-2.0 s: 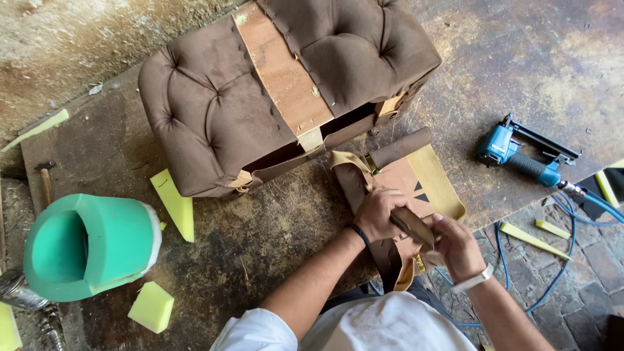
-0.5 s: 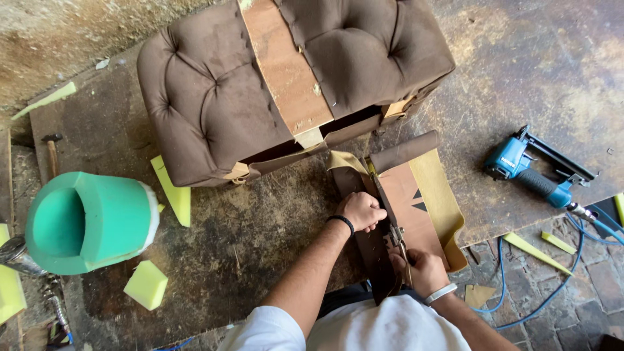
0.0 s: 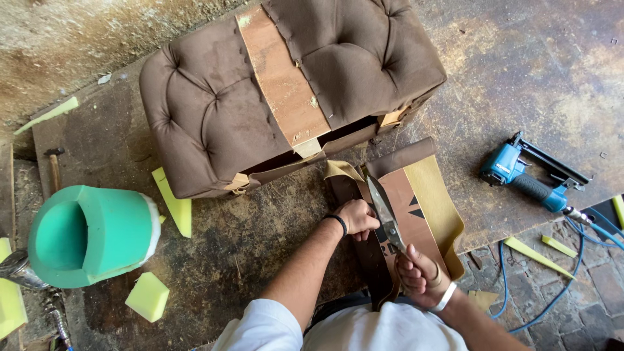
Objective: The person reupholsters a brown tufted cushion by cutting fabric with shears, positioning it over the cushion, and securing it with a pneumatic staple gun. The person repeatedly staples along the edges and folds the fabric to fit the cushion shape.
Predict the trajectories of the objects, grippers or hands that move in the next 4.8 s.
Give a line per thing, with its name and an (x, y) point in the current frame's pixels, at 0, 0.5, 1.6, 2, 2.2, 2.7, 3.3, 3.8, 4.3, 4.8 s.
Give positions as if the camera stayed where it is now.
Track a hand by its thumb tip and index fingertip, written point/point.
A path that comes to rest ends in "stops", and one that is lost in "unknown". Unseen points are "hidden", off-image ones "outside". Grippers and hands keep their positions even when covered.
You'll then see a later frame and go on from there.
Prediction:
large brass-handled shears: (392, 230) (391, 218) (422, 239) (412, 241) (409, 243) (410, 240) (435, 291) outside outside (412, 344)
brown fabric-covered panel with gold strip: (398, 214) (395, 211) (394, 209) (390, 208) (387, 211) (393, 211) (384, 221) (391, 218) (391, 215) (389, 209)
left hand: (375, 226)/(369, 232) (372, 232)/(365, 238) (365, 164)/(362, 167) (361, 144)/(362, 137) (357, 152)/(358, 149) (339, 149)/(348, 149) (386, 223)/(396, 200) (393, 241)/(401, 205) stops
right hand: (414, 247)/(413, 268) (413, 230)/(406, 252) (414, 263)/(416, 276) (405, 264)/(414, 283) (401, 263)/(410, 281) (404, 264)/(411, 277) (426, 313)/(428, 330) outside outside outside

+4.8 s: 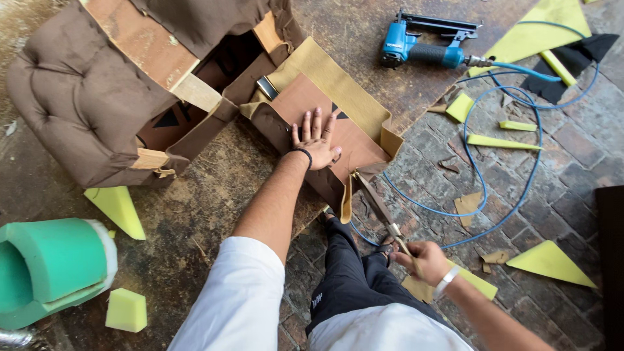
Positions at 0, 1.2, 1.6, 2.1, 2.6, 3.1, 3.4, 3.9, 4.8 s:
large brass-handled shears: (392, 228) (389, 100) (369, 43) outside stops
blue pneumatic staple gun: (429, 45) (429, 45) (429, 45) (429, 45) (429, 45) (429, 45) (429, 45) (429, 45) (420, 31)
brown fabric-covered panel with gold strip: (324, 125) (329, 125) (332, 139) (331, 132) (315, 113) (295, 124) (286, 124) (299, 138) (306, 107)
left hand: (340, 152)/(332, 115) (340, 142)/(335, 105) (351, 103)/(348, 83) (348, 99)/(349, 92) (287, 87)/(285, 85) (265, 114)/(264, 110) (279, 109)/(269, 121) (308, 70)/(315, 68) (306, 87)/(312, 53)
right hand: (395, 257)/(402, 265) (385, 126)/(391, 144) (360, 66)/(368, 83) (367, 89)/(369, 82) (364, 71)/(349, 66) (339, 95)/(336, 82) (309, 68)/(310, 70) (324, 83)/(318, 77) (414, 53)/(430, 23)

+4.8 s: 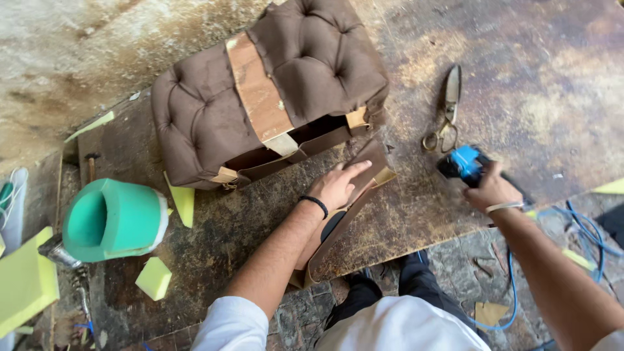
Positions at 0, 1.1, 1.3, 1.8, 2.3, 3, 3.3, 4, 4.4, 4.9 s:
blue pneumatic staple gun: (480, 174) (438, 202) (438, 202) (438, 202) (438, 202) (438, 202) (438, 202) (358, 248) (350, 252) (426, 216)
brown fabric-covered panel with gold strip: (343, 207) (358, 188) (356, 194) (352, 186) (363, 198) (346, 174) (342, 179) (343, 185) (343, 187) (349, 199)
left hand: (350, 189)/(368, 164) (372, 176)/(359, 136) (332, 224)/(320, 204) (313, 256)/(316, 251) (308, 217)/(321, 199) (317, 235)/(302, 216) (312, 245)/(297, 212) (305, 253)/(298, 231) (301, 248)/(298, 233) (347, 235)/(324, 188)
right hand: (464, 192)/(492, 171) (384, 237)/(387, 195) (329, 276)/(348, 212) (323, 240)/(325, 228) (360, 215)/(355, 210) (334, 208)/(332, 209) (387, 228)/(414, 197) (344, 267)/(350, 250) (343, 271)/(352, 263) (387, 197)/(394, 195)

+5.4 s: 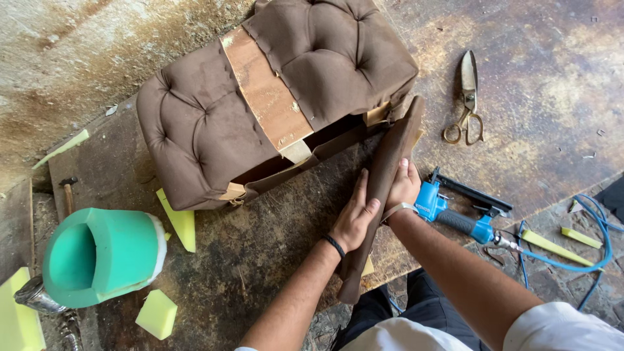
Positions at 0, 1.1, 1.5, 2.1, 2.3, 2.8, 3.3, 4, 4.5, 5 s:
blue pneumatic staple gun: (458, 210) (460, 199) (424, 177) (413, 178) (410, 182) (403, 222) (407, 242) (495, 195) (513, 187) (513, 187)
brown fabric-covered panel with gold strip: (382, 190) (376, 184) (376, 185) (376, 182) (378, 181) (384, 190) (385, 191) (372, 196) (374, 221) (396, 236)
left hand: (376, 199)/(362, 170) (368, 182)/(354, 138) (370, 186)/(357, 141) (371, 190)/(356, 144) (372, 192)/(356, 146) (377, 172)/(374, 145) (376, 174)/(372, 147) (366, 206)/(366, 177) (361, 256)/(340, 240) (369, 240)/(351, 239)
right hand: (408, 161)/(397, 158) (439, 228)/(456, 183) (430, 200)/(438, 190) (424, 198)/(427, 190) (420, 206)/(429, 201) (414, 243)/(421, 237) (412, 263)/(418, 253) (480, 211)/(481, 182) (455, 195)/(448, 184) (418, 226)/(419, 221)

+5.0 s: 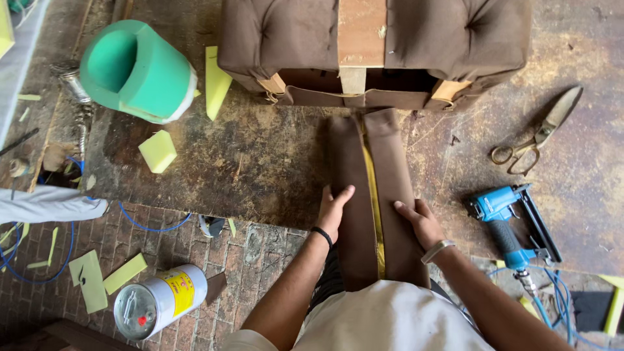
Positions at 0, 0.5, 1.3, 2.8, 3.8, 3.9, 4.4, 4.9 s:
brown fabric-covered panel with gold strip: (374, 200) (390, 190) (390, 196) (383, 178) (369, 183) (368, 186) (369, 194) (383, 188)
left hand: (350, 188)/(337, 181) (372, 194)/(353, 163) (388, 161)/(397, 138) (397, 152)/(411, 130) (393, 151)/(401, 137) (394, 155)/(398, 138) (398, 163)/(408, 126) (414, 161)/(419, 128)
right hand: (398, 203)/(402, 201) (408, 223)/(427, 207) (400, 214)/(431, 179) (374, 147)/(416, 130) (414, 155)/(413, 152) (419, 142)/(415, 143) (419, 144)/(417, 142) (449, 169)/(461, 162)

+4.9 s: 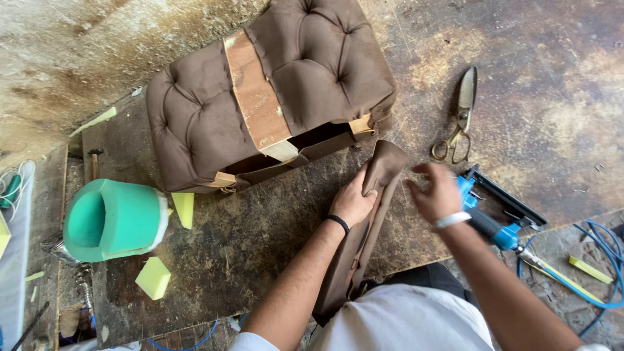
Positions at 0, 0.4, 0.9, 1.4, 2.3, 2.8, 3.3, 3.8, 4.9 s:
blue pneumatic staple gun: (489, 212) (459, 189) (412, 184) (469, 188) (450, 214) (450, 214) (450, 214) (456, 198) (407, 267)
brown fabric-covered panel with gold strip: (359, 229) (361, 229) (359, 233) (346, 216) (373, 217) (374, 200) (369, 196) (377, 199) (382, 198)
left hand: (373, 193)/(363, 161) (374, 191)/(364, 159) (373, 198)/(363, 159) (351, 187)/(337, 153) (377, 246)/(351, 207) (361, 253)/(345, 223) (365, 265)/(336, 241) (371, 269)/(340, 242) (373, 271)/(342, 243)
right hand: (408, 185)/(415, 173) (450, 206)/(466, 183) (413, 204)/(434, 200) (451, 209)/(449, 174) (384, 256)/(375, 257) (381, 245)/(376, 248) (381, 244)/(390, 236) (440, 217)/(457, 180) (416, 275)/(425, 259)

